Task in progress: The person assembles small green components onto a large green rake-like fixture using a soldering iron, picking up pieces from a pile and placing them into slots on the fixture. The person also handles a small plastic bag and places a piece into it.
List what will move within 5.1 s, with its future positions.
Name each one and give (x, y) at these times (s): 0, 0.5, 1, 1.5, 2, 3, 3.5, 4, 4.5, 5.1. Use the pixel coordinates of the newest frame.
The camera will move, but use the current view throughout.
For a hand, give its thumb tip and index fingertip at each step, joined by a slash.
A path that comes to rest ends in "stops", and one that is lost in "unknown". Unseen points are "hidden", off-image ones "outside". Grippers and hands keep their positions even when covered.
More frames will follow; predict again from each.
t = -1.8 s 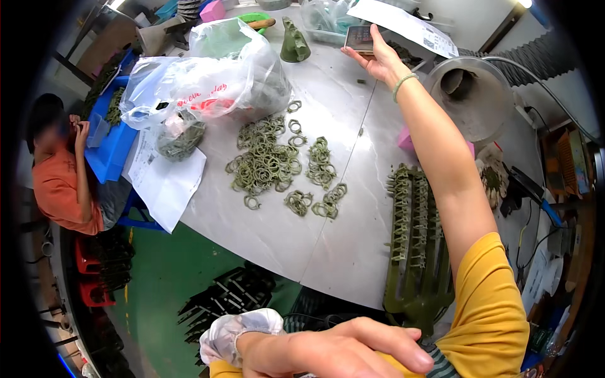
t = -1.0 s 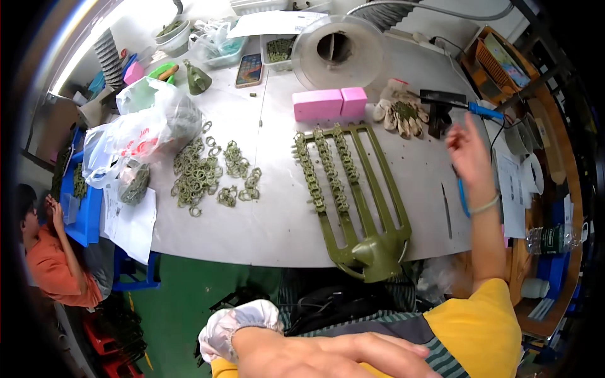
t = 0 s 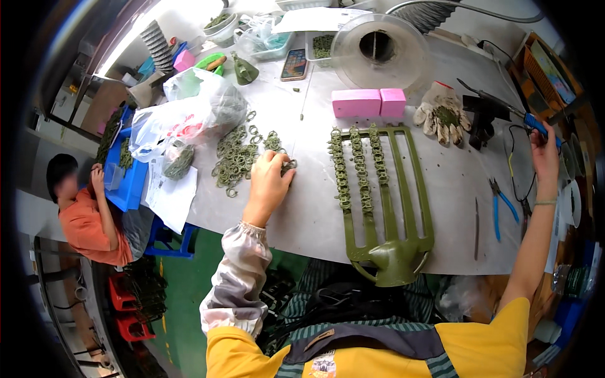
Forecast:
blue-handled soldering iron: (518, 113) (500, 167) (480, 188) (472, 205) (460, 212) (468, 220) (467, 220) (460, 217) (458, 218) (466, 226)
small green ring: (286, 165) (277, 164) (290, 168) (334, 174) (385, 189) hidden hidden hidden hidden hidden
small green ring: hidden hidden hidden hidden hidden (324, 179) (313, 177) (384, 194) (379, 195) hidden
left hand: (288, 168)/(286, 157) (273, 167)/(273, 163) (287, 175)/(289, 169) (328, 182)/(333, 172) (381, 187)/(384, 181) (314, 174)/(313, 163) (317, 184)/(317, 167) (383, 198)/(387, 190) (385, 195)/(387, 188) (273, 190)/(269, 180)
right hand: (544, 124)/(537, 122) (538, 181)/(528, 175) (526, 202)/(515, 196) (518, 216)/(507, 211) (502, 218)/(491, 214) (514, 223)/(505, 220) (514, 224)/(505, 222) (503, 219)/(494, 217) (502, 218)/(493, 217) (514, 224)/(504, 225)

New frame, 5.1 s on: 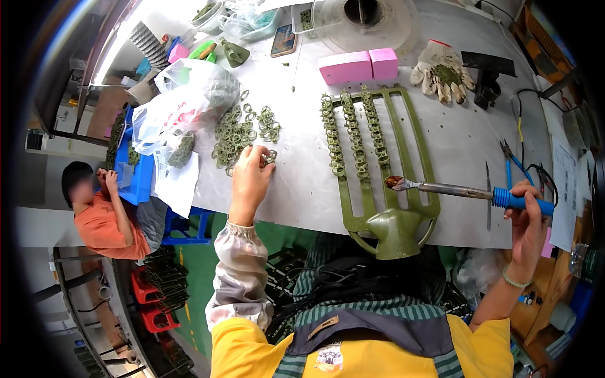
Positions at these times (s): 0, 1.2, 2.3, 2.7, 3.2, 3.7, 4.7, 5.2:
blue-handled soldering iron: (475, 194) (478, 192) (496, 158) (487, 145) (457, 113) (472, 125) (473, 130) (459, 116)
small green ring: (268, 159) (383, 168) hidden hidden hidden hidden hidden hidden
small green ring: hidden hidden (304, 116) (315, 98) (389, 89) stops
small green ring: hidden hidden hidden hidden hidden hidden (333, 94) (387, 95)
left hand: (272, 165)/(266, 155) (386, 169)/(388, 159) (307, 116)/(293, 109) (315, 101)/(314, 94) (388, 92)/(389, 86) (365, 80)/(362, 72) (333, 100)/(332, 89) (389, 99)/(391, 91)
right hand: (529, 193)/(519, 194) (528, 191)/(519, 191) (546, 168)/(537, 164) (533, 151)/(524, 147) (498, 118)/(487, 116) (516, 129)/(507, 127) (519, 136)/(511, 133) (497, 121)/(487, 118)

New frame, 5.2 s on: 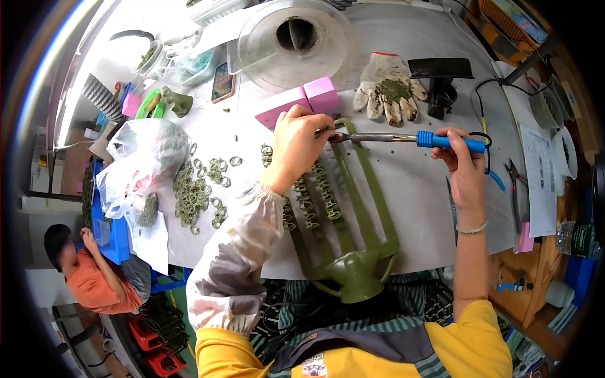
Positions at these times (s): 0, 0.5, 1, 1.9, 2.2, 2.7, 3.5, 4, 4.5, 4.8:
blue-handled soldering iron: (408, 138) (423, 155) (427, 157) (411, 144) (427, 156) (426, 160) (421, 156) (417, 154) (431, 168) (429, 168)
small green ring: hidden hidden (225, 159) (331, 139) (334, 141) (334, 141) hidden hidden hidden hidden
small green ring: hidden hidden hidden hidden hidden (222, 165) (334, 150) (333, 150) (333, 149) hidden
left hand: (330, 133)/(332, 124) (251, 141)/(253, 129) (220, 164)/(224, 158) (332, 140)/(333, 135) (320, 130)/(320, 122) (223, 162)/(218, 159) (332, 147)/(334, 140) (330, 148)/(329, 146) (220, 169)/(213, 163) (230, 178)/(221, 171)
right hand: (453, 135)/(441, 134) (478, 147)/(467, 147) (482, 151)/(471, 151) (457, 138)/(445, 138) (480, 148)/(469, 147) (483, 152)/(471, 153) (471, 150)/(461, 148) (466, 147)/(454, 148) (485, 159)/(474, 161) (487, 160)/(475, 161)

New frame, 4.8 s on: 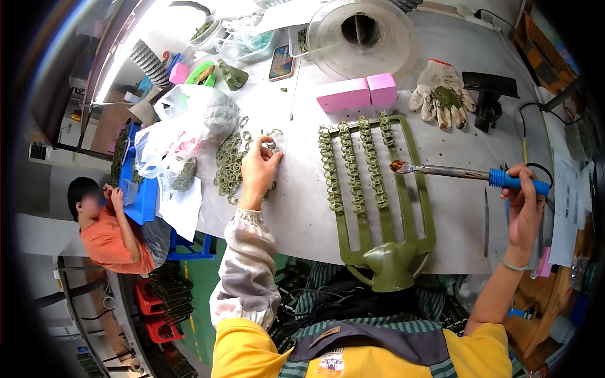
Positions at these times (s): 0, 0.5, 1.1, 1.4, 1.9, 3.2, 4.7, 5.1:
blue-handled soldering iron: (475, 175) (480, 176) (471, 168) (465, 163) (480, 179) (470, 172) (475, 181) (484, 189)
small green ring: (274, 147) (286, 149) (390, 148) (390, 149) hidden hidden hidden hidden
left hand: (280, 154)/(271, 146) (289, 155)/(286, 136) (389, 150)/(392, 142) (393, 148)/(395, 141) (322, 121)/(319, 113) (392, 156)/(393, 149) (395, 165)/(398, 158) (401, 167)/(402, 155)
right hand: (526, 175)/(515, 175) (529, 179)/(520, 177) (516, 170)/(507, 168) (506, 164)/(496, 164) (529, 180)/(519, 180) (512, 173)/(502, 172) (519, 182)/(510, 182) (530, 188)/(521, 189)

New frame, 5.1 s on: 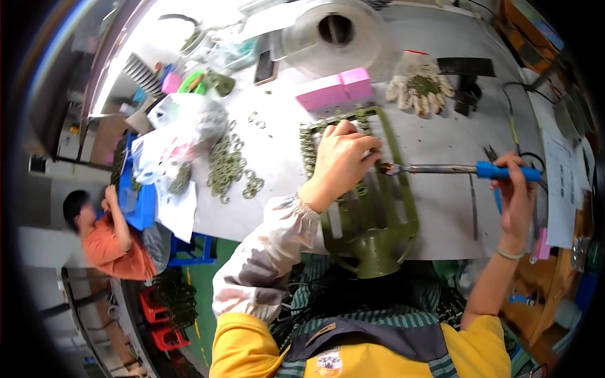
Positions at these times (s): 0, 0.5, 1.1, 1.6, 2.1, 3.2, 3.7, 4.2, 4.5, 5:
blue-handled soldering iron: (463, 169) (464, 174) (462, 172) (460, 172) (465, 183) (455, 174) (470, 189) stops
small green ring: hidden (246, 163) (371, 160) (372, 162) hidden hidden hidden hidden hidden hidden
small green ring: hidden hidden hidden hidden (251, 121) (377, 169) hidden hidden hidden hidden
small green ring: hidden hidden hidden hidden hidden hidden hidden (255, 174) (266, 174) (318, 177)
left hand: (377, 156)/(377, 144) (254, 169)/(245, 164) (367, 162)/(370, 153) (374, 162)/(374, 153) (253, 121)/(243, 124) (378, 170)/(379, 162) (277, 166)/(277, 154) (251, 175)/(256, 165) (261, 179)/(269, 168) (314, 180)/(318, 170)
right hand: (512, 163)/(503, 165) (516, 168)/(505, 170) (510, 167)/(501, 167) (506, 166)/(497, 168) (516, 174)/(507, 179) (500, 168)/(491, 172) (523, 179)/(514, 183) stops

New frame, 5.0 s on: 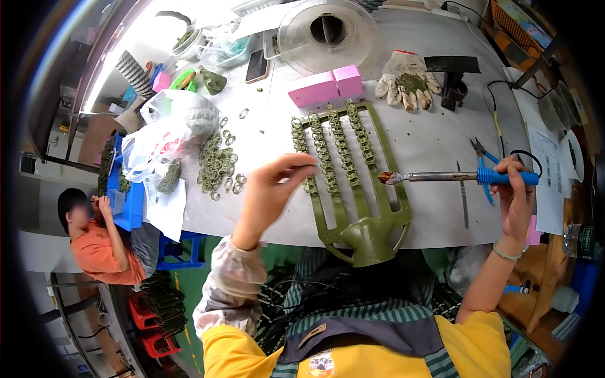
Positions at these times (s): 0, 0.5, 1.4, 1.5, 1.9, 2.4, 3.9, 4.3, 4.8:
blue-handled soldering iron: (463, 176) (453, 170) (461, 182) (462, 179) (465, 181) (453, 177) (480, 149) (485, 143) (481, 132)
small green ring: (314, 167) (377, 169) hidden hidden hidden hidden hidden hidden hidden
small green ring: hidden hidden (244, 171) (238, 172) (278, 167) (378, 177) hidden hidden hidden
left hand: (310, 170)/(313, 161) (375, 170)/(379, 163) (243, 182)/(246, 170) (239, 179)/(241, 169) (277, 164)/(277, 152) (378, 179)/(379, 171) (296, 241)/(286, 232) (170, 172)/(166, 163) (185, 190)/(181, 183)
right hand: (512, 169)/(505, 169) (497, 161)/(488, 161) (511, 168)/(503, 173) (512, 168)/(504, 172) (514, 172)/(507, 173) (498, 168)/(490, 168) (535, 161)/(528, 149) (540, 155)/(534, 143) (539, 142)/(531, 133)

